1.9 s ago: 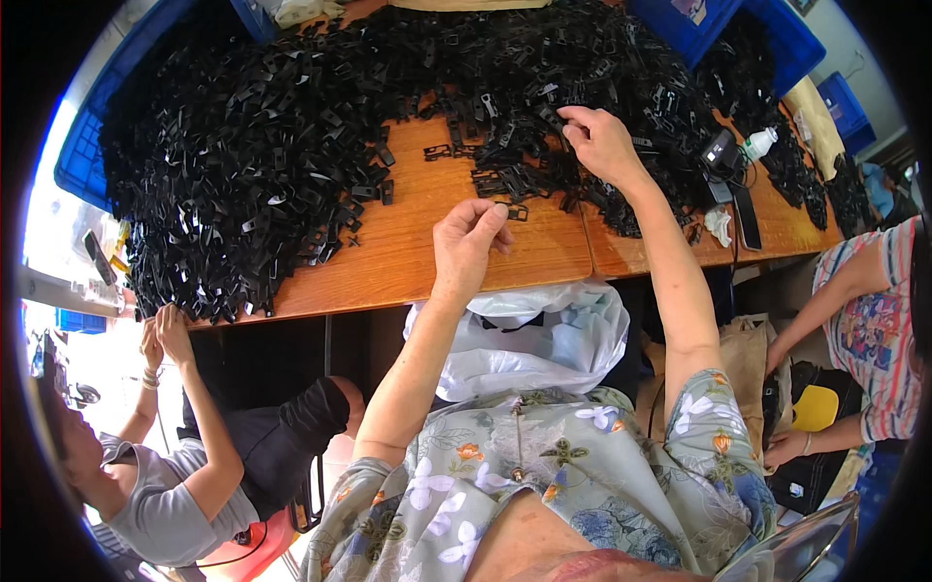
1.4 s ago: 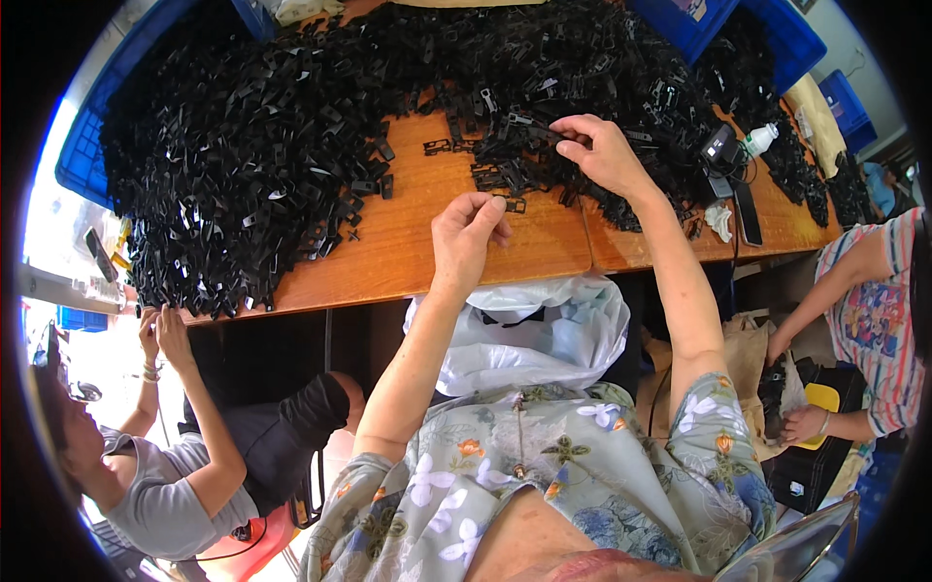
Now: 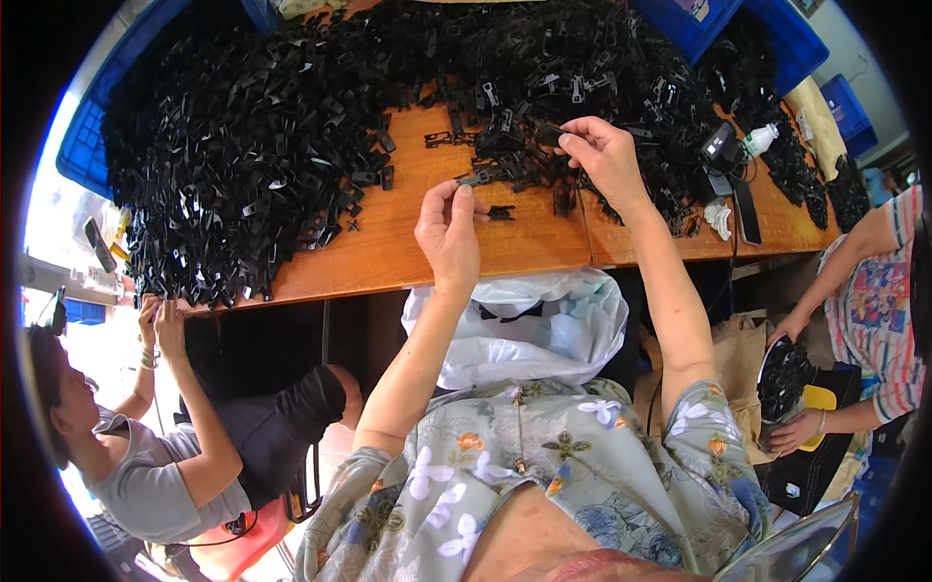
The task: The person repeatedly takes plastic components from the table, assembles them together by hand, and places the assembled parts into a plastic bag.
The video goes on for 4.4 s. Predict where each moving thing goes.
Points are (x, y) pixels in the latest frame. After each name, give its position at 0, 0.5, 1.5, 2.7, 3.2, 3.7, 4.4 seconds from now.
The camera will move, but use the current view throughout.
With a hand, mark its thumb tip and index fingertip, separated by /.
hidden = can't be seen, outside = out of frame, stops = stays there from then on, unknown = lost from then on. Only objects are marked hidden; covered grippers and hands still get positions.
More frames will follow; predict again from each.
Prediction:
black plastic forked lever: (499, 212) (499, 212) (499, 212) (504, 206) (516, 247) (519, 280) hidden
small grey clip insert: (470, 179) (471, 181) (510, 241) hidden hidden hidden hidden
black plastic buckle frame: (550, 132) (541, 164) (520, 239) (535, 232) (526, 247) (535, 284) hidden
left hand: (465, 186)/(467, 185) (467, 188)/(469, 186) (492, 240)/(500, 236) (487, 220)/(487, 204) (512, 247)/(508, 229) (514, 284)/(509, 252) (551, 318)/(558, 299)
right hand: (562, 141)/(558, 135) (566, 183)/(552, 170) (532, 251)/(537, 226) (549, 234)/(541, 218) (533, 247)/(528, 239) (538, 294)/(544, 290) (570, 166)/(579, 159)

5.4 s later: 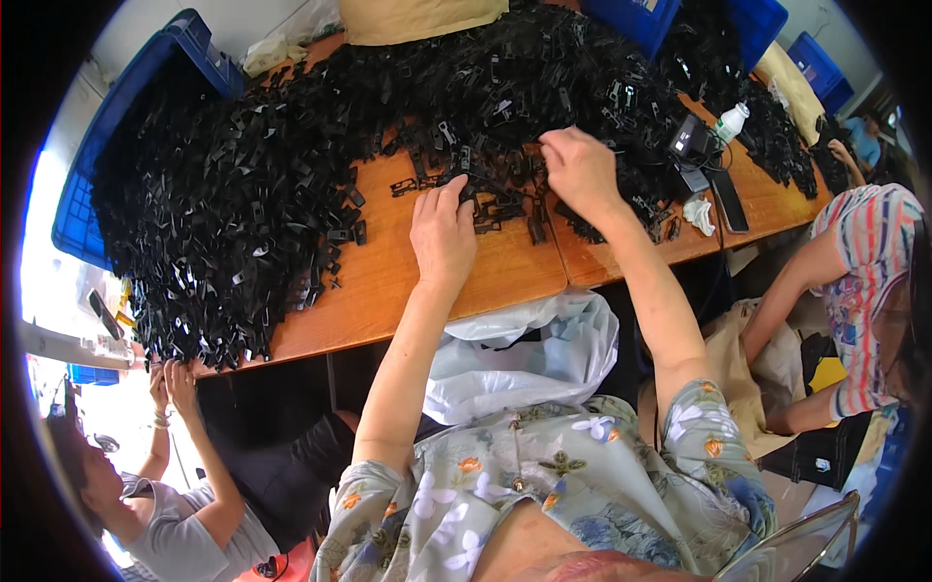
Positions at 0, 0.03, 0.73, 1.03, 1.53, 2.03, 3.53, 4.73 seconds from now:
black plastic forked lever: hidden hidden hidden hidden (511, 250) (504, 251) (511, 230) (511, 230)
black buckle frame with grey insert: hidden hidden (425, 182) (401, 195) (421, 211) (444, 228) (437, 245) (499, 293)
left hand: (468, 205)/(464, 182) (467, 203)/(462, 180) (442, 186)/(422, 175) (411, 196)/(392, 185) (441, 240)/(444, 223) (440, 236)/(437, 230) (422, 246)/(431, 222) (475, 270)/(492, 291)
right hand: (544, 151)/(543, 149) (556, 140)/(554, 139) (508, 135)/(509, 135) (526, 128)/(529, 126) (529, 243)/(536, 245) (504, 264)/(511, 245) (517, 281)/(496, 271) (514, 281)/(518, 277)

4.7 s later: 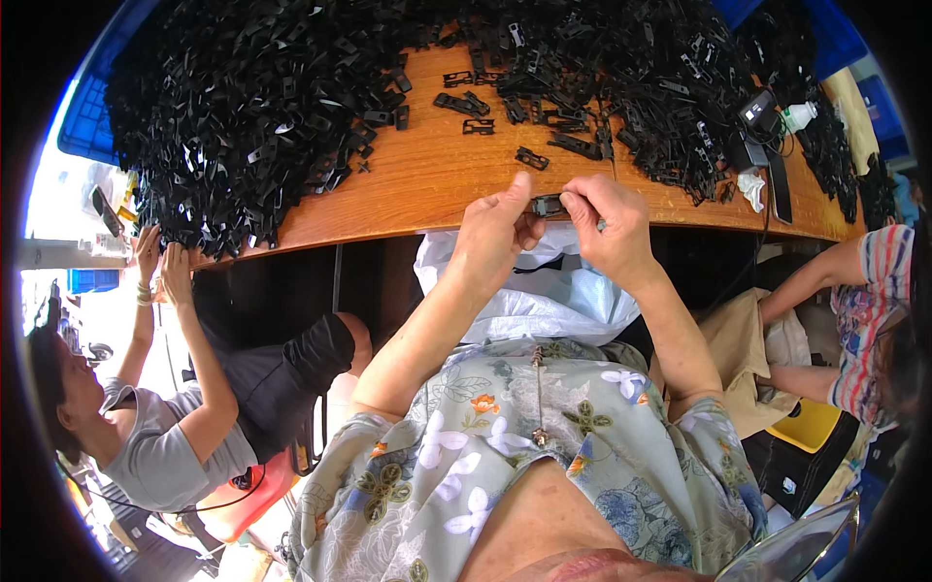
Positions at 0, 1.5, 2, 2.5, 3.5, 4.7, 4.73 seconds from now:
black plastic forked lever: (575, 145) (559, 171) (557, 207) (539, 232) hidden hidden hidden
black buckle frame with grey insert: (548, 207) (600, 195) (575, 213) (557, 235) hidden hidden hidden
left hand: (526, 176)/(540, 203) (551, 162)/(546, 166) (552, 200)/(546, 202) (543, 233)/(539, 230) (545, 239)/(545, 231) (505, 144)/(515, 121) (507, 144)/(513, 121)
right hand: (567, 197)/(573, 194) (619, 193)/(615, 187) (587, 210)/(591, 205) (574, 236)/(589, 214) (673, 87)/(670, 84) (627, 109)/(630, 101) (624, 102)/(627, 94)

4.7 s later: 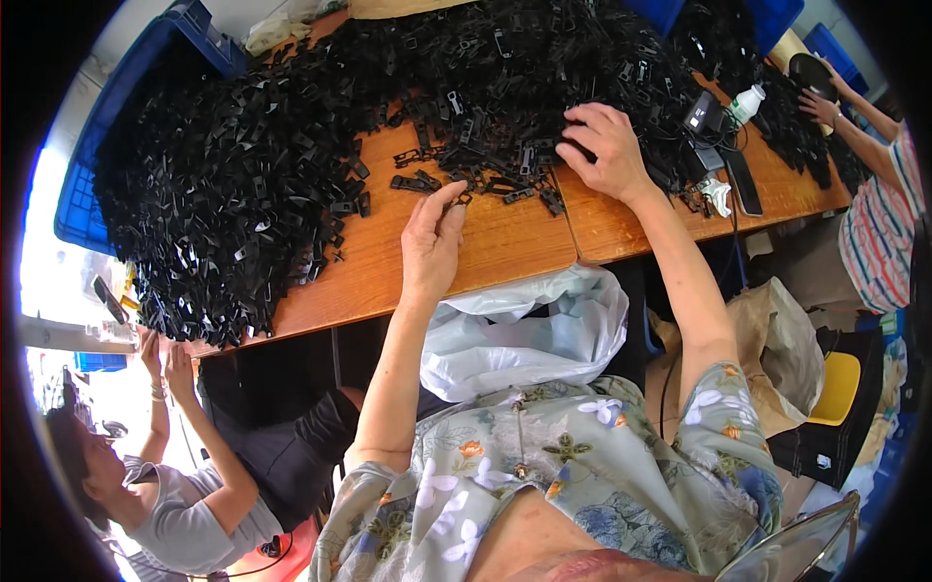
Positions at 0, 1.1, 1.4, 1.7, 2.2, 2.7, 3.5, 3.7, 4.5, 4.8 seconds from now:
black slotted plastic frame: (462, 198) (457, 203) (443, 199) (441, 197) (460, 201) (440, 210) hidden hidden hidden hidden
black plastic buckle body: (580, 150) (513, 206) (483, 226) (480, 232) (490, 232) (490, 222) (490, 222) (490, 223) (479, 215) (493, 229)
black plastic forked lever: (411, 183) (411, 183) (411, 183) (411, 183) (411, 183) (411, 184) (437, 223) (438, 221) (430, 223) (415, 218)
left hand: (462, 212)/(464, 189) (457, 212)/(453, 188) (444, 206)/(439, 184) (441, 205)/(435, 183) (460, 209)/(456, 187) (395, 179)/(401, 158) (434, 238)/(426, 217) (436, 237)/(428, 217) (430, 240)/(419, 220) (425, 232)/(415, 214)
right hand: (568, 144)/(569, 136) (527, 207)/(517, 185) (531, 213)/(520, 199) (499, 235)/(486, 218) (489, 239)/(515, 232) (501, 237)/(507, 211) (511, 216)/(506, 209) (500, 208)/(505, 212) (486, 227)/(489, 208) (499, 240)/(499, 217)

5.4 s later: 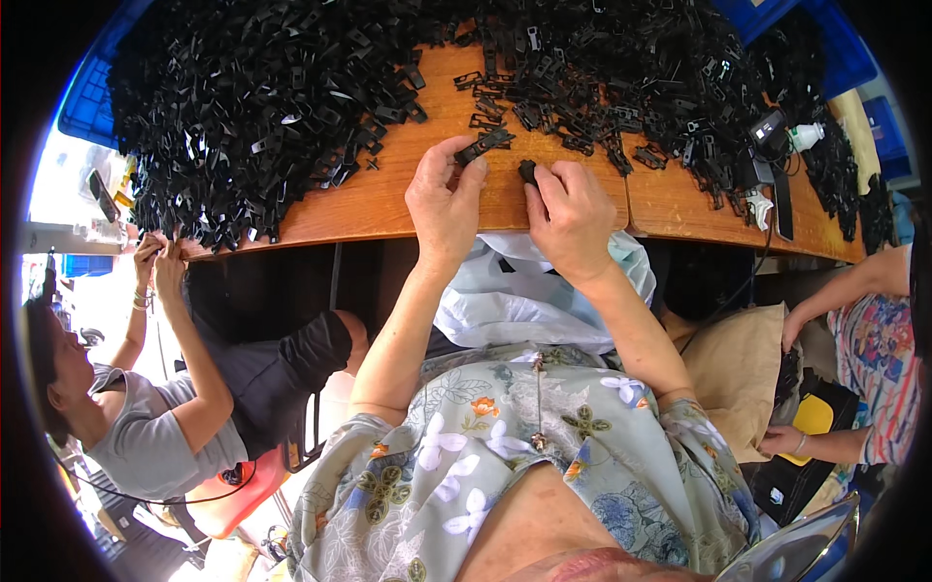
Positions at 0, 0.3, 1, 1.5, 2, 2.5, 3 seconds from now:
black plastic buckle body: (530, 172) (531, 183) (554, 205) (541, 206) (554, 204) (567, 203) (566, 206)
black plastic forked lever: (482, 145) (487, 148) (506, 168) (509, 168) (547, 183) (555, 181) (558, 180)
left hand: (476, 162)/(467, 144) (477, 169)/(468, 146) (497, 186)/(492, 163) (496, 184)/(489, 163) (539, 193)/(536, 172) (544, 202)/(531, 180) (548, 198)/(540, 175)
right hand: (534, 188)/(541, 169) (545, 197)/(544, 178) (565, 211)/(570, 189) (546, 224)/(553, 203) (563, 231)/(558, 205) (577, 213)/(585, 190) (577, 217)/(575, 203)

